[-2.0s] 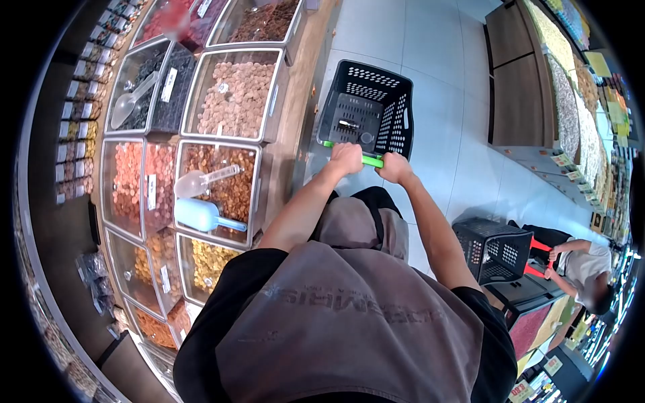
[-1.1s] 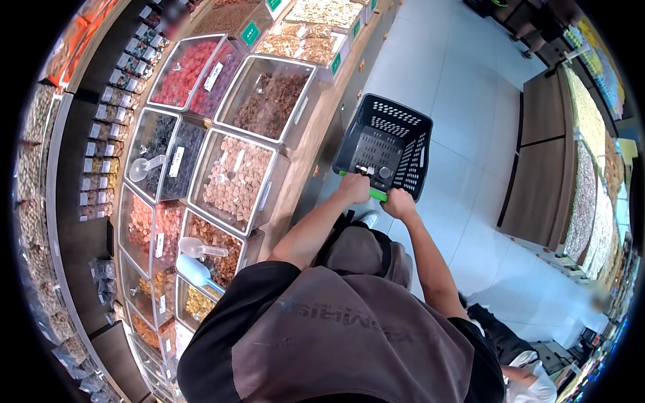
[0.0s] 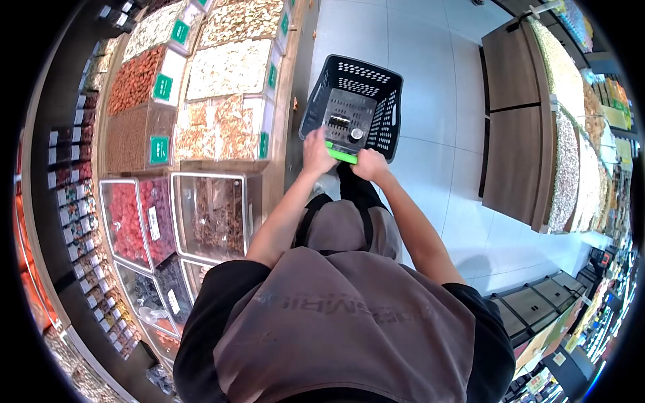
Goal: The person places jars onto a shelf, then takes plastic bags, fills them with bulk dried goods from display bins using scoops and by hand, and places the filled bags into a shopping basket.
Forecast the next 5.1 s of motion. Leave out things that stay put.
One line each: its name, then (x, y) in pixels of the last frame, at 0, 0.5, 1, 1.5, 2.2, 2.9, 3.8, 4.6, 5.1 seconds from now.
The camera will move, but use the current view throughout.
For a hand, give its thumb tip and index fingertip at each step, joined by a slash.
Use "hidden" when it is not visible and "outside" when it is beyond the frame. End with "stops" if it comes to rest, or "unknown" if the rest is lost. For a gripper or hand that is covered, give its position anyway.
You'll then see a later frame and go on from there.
black shopping basket with green handle: (353, 109) (368, 96) (355, 98) (348, 102) (344, 96) stops
clear jar of black dried fruit: (356, 134) (356, 134) (356, 134) (356, 134) (356, 134) (356, 134) hidden (387, 91) (429, 146)
clear jar of reddish-brown dried fruit: (340, 121) (340, 121) (340, 121) (340, 121) (340, 121) (340, 121) hidden (433, 94) (477, 100)
left hand: (335, 153)/(325, 137) (320, 90)/(323, 95) (298, 53)/(293, 58) (291, 53)/(286, 59) (361, 152)/(349, 150) (370, 132)/(366, 134) (336, 131)/(327, 123) (391, 93)/(361, 78) (397, 139)/(399, 112)
right hand: (356, 165)/(362, 163) (325, 118)/(331, 115) (368, 127)/(374, 133) (394, 154)/(395, 161) (431, 153)/(434, 159) (401, 119)/(405, 124) (337, 109)/(344, 110) (449, 90)/(432, 67) (504, 90)/(460, 62)

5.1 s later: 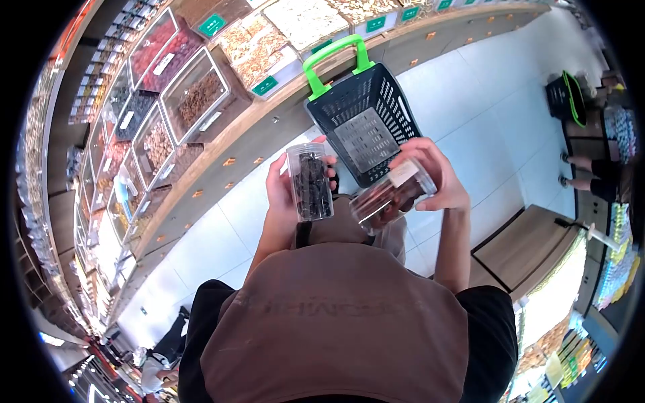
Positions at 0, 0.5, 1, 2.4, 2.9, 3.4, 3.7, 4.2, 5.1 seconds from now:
black shopping basket with green handle: (365, 123) (365, 123) (365, 123) (365, 123) (365, 123) (365, 123) (365, 123) (371, 121) (384, 130)
clear jar of black dried fruit: (310, 182) (229, 173) (163, 134) hidden hidden hidden hidden hidden hidden
clear jar of reddish-brown dried fruit: (393, 196) (311, 158) (208, 118) hidden hidden hidden hidden hidden hidden
left hand: (283, 149)/(322, 140) (202, 151)/(241, 131) (157, 120)/(173, 110) unknown
right hand: (420, 211)/(404, 146) (331, 108)/(272, 121) (206, 87)/(197, 107) unknown

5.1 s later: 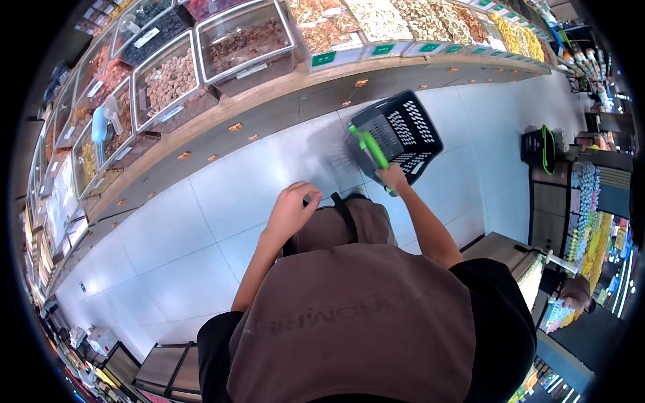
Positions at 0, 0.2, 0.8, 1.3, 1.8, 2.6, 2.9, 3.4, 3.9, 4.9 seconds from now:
black shopping basket with green handle: (396, 138) (387, 151) (368, 180) (322, 192) (261, 200) (178, 222) (160, 229) (139, 246) (125, 258) (104, 263)
left hand: (318, 197)/(318, 193) (370, 205)/(369, 193) (393, 249)/(387, 246) (382, 234)/(375, 230) (332, 209)/(327, 205) (202, 215)/(204, 218) (176, 227)/(178, 230) (145, 248)/(149, 249) (127, 267)/(130, 268) (96, 267)/(99, 269)
right hand: (377, 172)/(383, 176) (372, 202)/(378, 202) (413, 239)/(411, 235) (392, 214)/(391, 208) (320, 171)/(315, 163) (190, 201)/(190, 198) (167, 214)/(168, 212) (137, 238)/(138, 235) (120, 257)/(121, 254) (91, 261)/(91, 259)

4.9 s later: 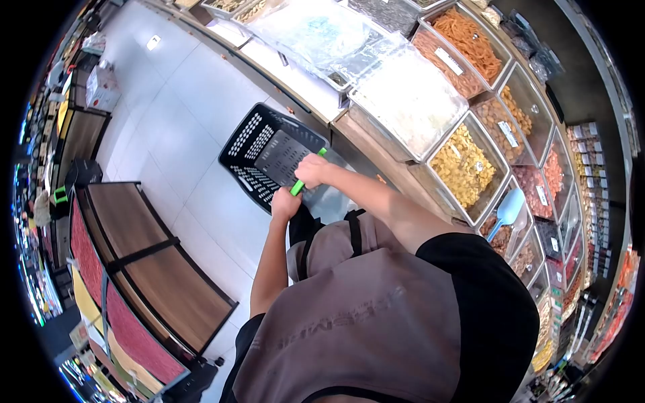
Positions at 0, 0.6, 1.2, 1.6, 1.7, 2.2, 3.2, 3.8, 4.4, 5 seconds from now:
black shopping basket with green handle: (272, 159) (236, 140) (269, 146) (259, 127) stops
clear plastic bag: (408, 97) (408, 97) (408, 97) (408, 97) (408, 97) (408, 97) (470, 171) (453, 160) (457, 158) (451, 100)
left hand: (301, 193)/(295, 193) (280, 119)/(277, 124) (288, 86)/(287, 93) (315, 88)/(305, 83) (333, 90)/(327, 83) (369, 68)/(359, 57) (431, 117)/(429, 127) (452, 162)/(450, 158) (443, 120)/(443, 129) (486, 95)/(481, 100)
right hand: (310, 182)/(311, 178) (273, 145)/(281, 132) (344, 160)/(348, 156) (425, 180)/(423, 179) (429, 180)/(427, 179) (421, 133)/(438, 124) (513, 227)/(513, 226) (464, 146)/(465, 150) (488, 158)/(489, 158) (487, 149)/(482, 147)

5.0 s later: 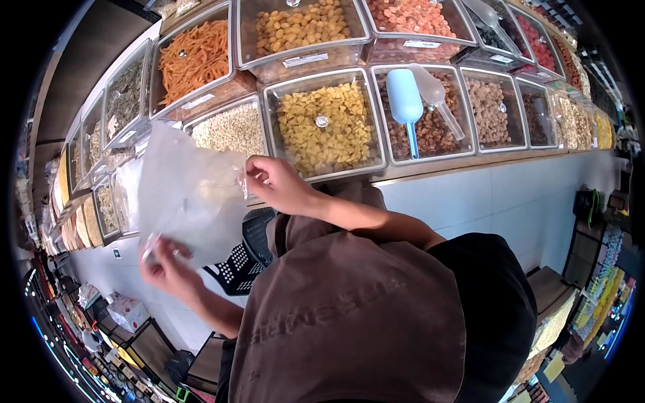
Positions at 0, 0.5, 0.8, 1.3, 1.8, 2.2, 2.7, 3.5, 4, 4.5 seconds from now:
clear plastic bag: (192, 193) (214, 188) (209, 189) (191, 179) (207, 174) (211, 177) (214, 177) (205, 176) (203, 177) (153, 143)
blue plastic scoop: (404, 100) (404, 100) (404, 100) (405, 98) (408, 93) (188, 26) (166, 42) outside outside outside
clear bin lid with knob: (190, 59) (190, 59) (190, 59) (190, 59) (190, 59) (190, 59) (185, 61) (315, 2) (343, 4) outside
left hand: (156, 234)/(164, 233) (238, 177)/(226, 162) (225, 174)/(224, 172) (169, 167)/(181, 160) (199, 161)/(206, 162) (206, 164)/(208, 157) (210, 166)/(209, 159) (209, 162)/(210, 156) (207, 159)/(211, 155) (121, 165)/(133, 148)
right hand: (245, 183)/(246, 181) (282, 178)/(286, 177) (337, 152)/(336, 151) (398, 120)/(417, 114) (368, 111)/(387, 111) (184, 55)/(195, 46) (174, 57)/(181, 47) outside outside (238, 12)/(257, 13)

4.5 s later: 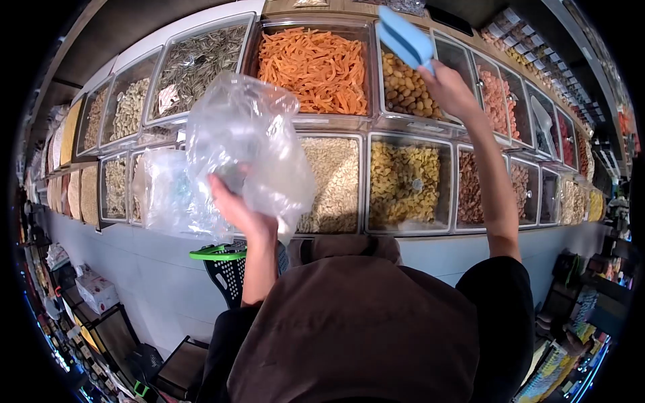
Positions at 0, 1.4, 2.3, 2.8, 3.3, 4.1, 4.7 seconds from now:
clear plastic bag: (248, 151) (292, 68) (223, 170) (269, 93) (263, 99) (231, 154) (266, 134)
blue plastic scoop: (405, 38) (358, 93) (353, 83) (348, 69) (347, 76) (357, 79) (368, 50)
scoopful of orange dried strips: hidden hidden (337, 83) hidden hidden (339, 77) (348, 45)
left hand: (217, 172)/(234, 152) (315, 39)/(332, 43) (199, 136)/(205, 101) (292, 56)/(302, 60) (296, 57)/(307, 58) (197, 141)/(201, 101) (252, 117)/(258, 88)
right hand: (422, 67)/(427, 74) (349, 85)/(354, 96) (368, 95)/(370, 115) (345, 81)/(361, 99) (347, 81)/(350, 101) (376, 85)/(374, 110) (389, 61)/(384, 87)

